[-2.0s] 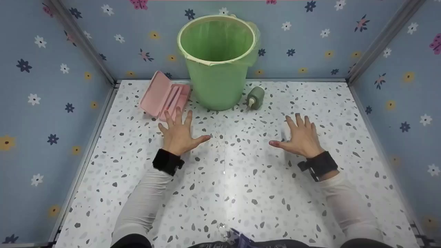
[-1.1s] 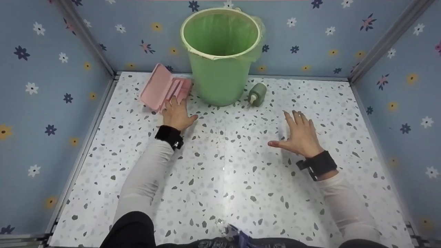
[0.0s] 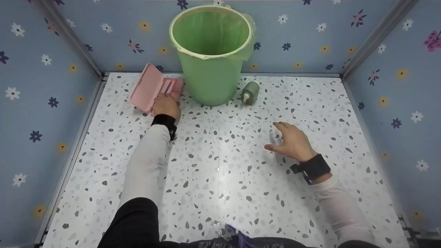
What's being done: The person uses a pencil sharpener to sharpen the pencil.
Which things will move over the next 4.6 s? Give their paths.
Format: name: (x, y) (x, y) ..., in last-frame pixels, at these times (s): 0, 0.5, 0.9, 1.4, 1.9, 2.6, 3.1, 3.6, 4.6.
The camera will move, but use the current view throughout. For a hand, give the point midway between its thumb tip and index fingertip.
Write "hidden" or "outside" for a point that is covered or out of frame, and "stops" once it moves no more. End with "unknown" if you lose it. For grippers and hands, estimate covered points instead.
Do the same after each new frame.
pink pencil case: (157, 90) (155, 88) (150, 89) (150, 96) (160, 109) (178, 115) (191, 118) (200, 121) (219, 129)
purple pencil: (166, 90) (164, 90) (159, 92) (159, 102) (169, 115) (186, 122) (198, 125) (208, 128) (222, 136)
left hand: (169, 97) (164, 98) (159, 102) (155, 112) (162, 125) (177, 132) (188, 134) (195, 138) (210, 145)
right hand: (266, 131) (263, 131) (259, 131) (250, 127) (244, 129) (238, 129) (232, 128) (226, 128) (233, 133)

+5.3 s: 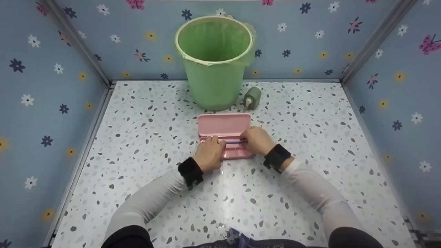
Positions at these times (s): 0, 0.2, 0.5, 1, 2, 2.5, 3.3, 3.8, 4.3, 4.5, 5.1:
left hand: (216, 150) (215, 151) (215, 151) (216, 150) (217, 136) (222, 129) (224, 132) (224, 141) (219, 138) stops
right hand: (237, 140) (237, 140) (237, 140) (237, 139) (236, 136) (234, 135) (232, 133) (232, 133) (233, 127) (234, 121) (242, 108)

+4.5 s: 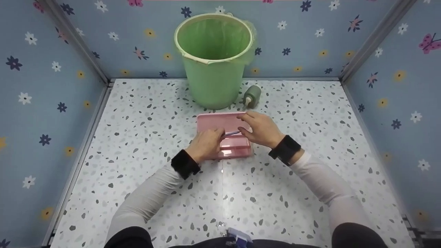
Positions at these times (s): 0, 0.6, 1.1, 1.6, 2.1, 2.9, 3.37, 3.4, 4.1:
purple pencil: (224, 135) (221, 135) (219, 139) stops
left hand: (218, 137) (216, 136) (213, 140) stops
right hand: (234, 120) (241, 107) (245, 101) (251, 96) (249, 93) (245, 90) (243, 89) stops

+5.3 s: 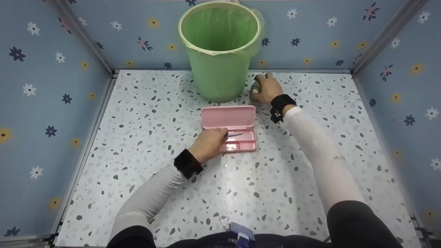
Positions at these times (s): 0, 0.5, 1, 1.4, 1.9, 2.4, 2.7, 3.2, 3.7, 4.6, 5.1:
green crank pencil sharpener: (258, 88) (264, 88) (268, 90) (269, 96) (270, 107) (272, 121) (272, 130) (272, 132) (272, 130) (270, 131) (267, 132)
left hand: (221, 138) (221, 139) (222, 138) (223, 139) (223, 139) (222, 139) (223, 138) (223, 137) (224, 136) (223, 131) (226, 130)
right hand: (249, 83) (254, 85) (258, 88) (258, 93) (259, 105) (262, 119) (262, 129) (262, 130) (266, 117) (258, 126) (257, 132)

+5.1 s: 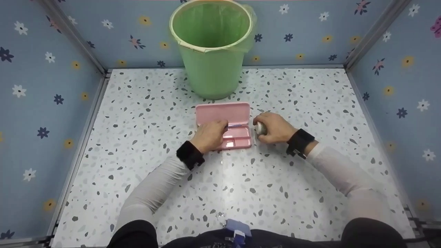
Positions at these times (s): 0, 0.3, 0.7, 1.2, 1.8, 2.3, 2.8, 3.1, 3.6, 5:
purple pencil: (227, 127) (233, 128) (237, 128) (241, 128) (245, 128) (247, 127) (247, 127) (248, 126) (249, 126) hidden
left hand: (221, 127) (226, 129) (229, 129) (233, 129) (237, 129) (238, 128) (239, 129) (240, 129) (244, 129) (255, 117)

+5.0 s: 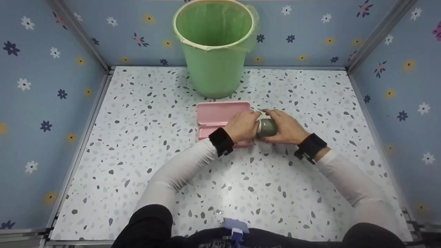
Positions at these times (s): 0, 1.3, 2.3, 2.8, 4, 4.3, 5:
left hand: (255, 116) (266, 128) stops
right hand: (259, 123) (278, 136) (278, 126) (278, 121) (276, 117) (275, 120) (275, 127)

